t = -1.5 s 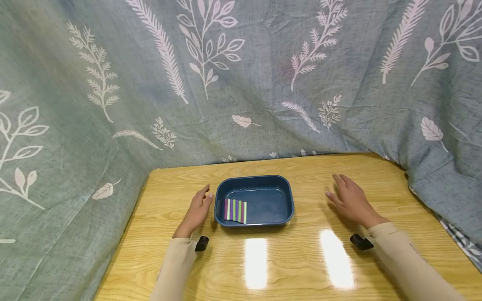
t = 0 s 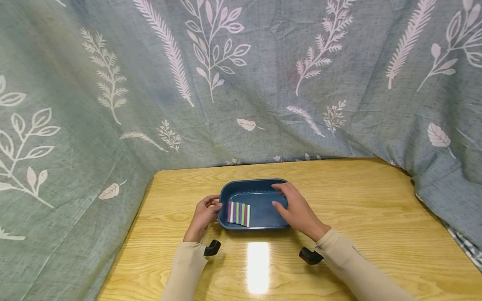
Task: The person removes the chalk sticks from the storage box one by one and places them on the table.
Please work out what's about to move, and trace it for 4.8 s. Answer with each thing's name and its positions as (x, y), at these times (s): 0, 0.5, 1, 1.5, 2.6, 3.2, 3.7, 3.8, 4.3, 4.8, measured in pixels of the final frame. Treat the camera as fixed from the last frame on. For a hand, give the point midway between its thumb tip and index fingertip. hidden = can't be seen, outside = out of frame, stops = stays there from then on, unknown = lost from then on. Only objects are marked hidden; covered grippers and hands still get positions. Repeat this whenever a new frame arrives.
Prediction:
pale mint chalk stick: (249, 216) (249, 216) (249, 216) (249, 216) (250, 216) (252, 213) (261, 207) (265, 204) (287, 196) (312, 198)
right hand: (266, 195) (252, 202) (247, 206) (244, 210) (243, 213) (246, 207) (254, 200) (259, 198) (281, 189) (306, 192)

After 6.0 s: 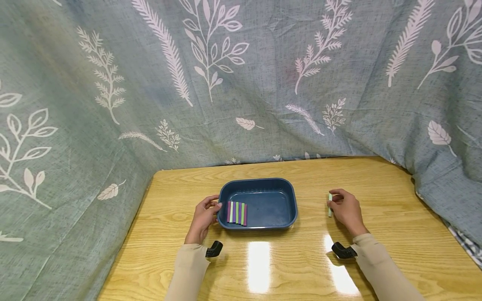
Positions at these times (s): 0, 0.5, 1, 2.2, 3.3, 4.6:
right hand: (325, 198) (325, 199) (312, 191) (258, 199) (244, 203) (240, 209)

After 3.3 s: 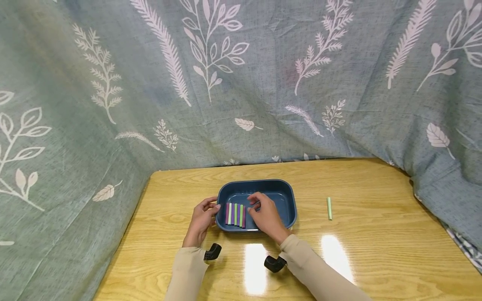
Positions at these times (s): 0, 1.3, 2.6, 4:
purple chalk stick: (244, 217) (244, 217) (246, 217) (271, 201)
right hand: (243, 205) (238, 211) (241, 213) (265, 193)

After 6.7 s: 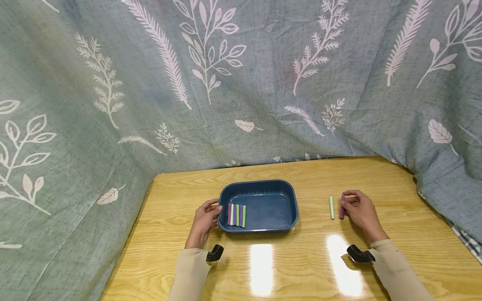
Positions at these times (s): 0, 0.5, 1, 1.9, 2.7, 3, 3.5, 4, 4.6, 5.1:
right hand: (338, 200) (338, 199) (338, 199) (336, 199) (315, 192) (304, 190) (287, 191) (272, 195) (257, 202) (248, 203)

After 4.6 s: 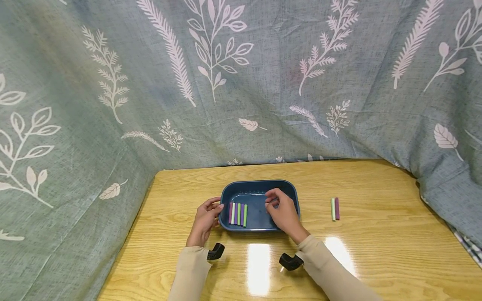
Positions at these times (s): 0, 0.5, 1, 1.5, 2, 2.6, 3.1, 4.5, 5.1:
right hand: (260, 201) (251, 203) (244, 205) (238, 206) (239, 208) (239, 209) (238, 211) (243, 210) (245, 202)

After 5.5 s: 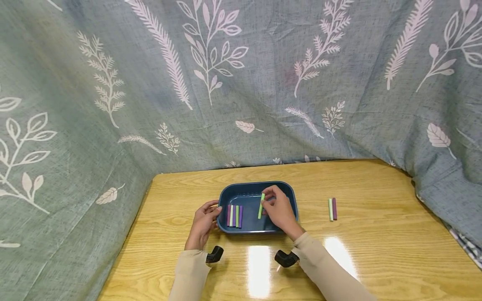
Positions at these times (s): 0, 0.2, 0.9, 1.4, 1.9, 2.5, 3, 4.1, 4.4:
bright green chalk stick: (261, 206) (270, 203) (297, 199) (311, 199) (327, 202) (341, 208) (344, 210) hidden hidden
right hand: (256, 198) (265, 196) (294, 191) (308, 192) (326, 195) (339, 200) (342, 202) (330, 197) (315, 193)

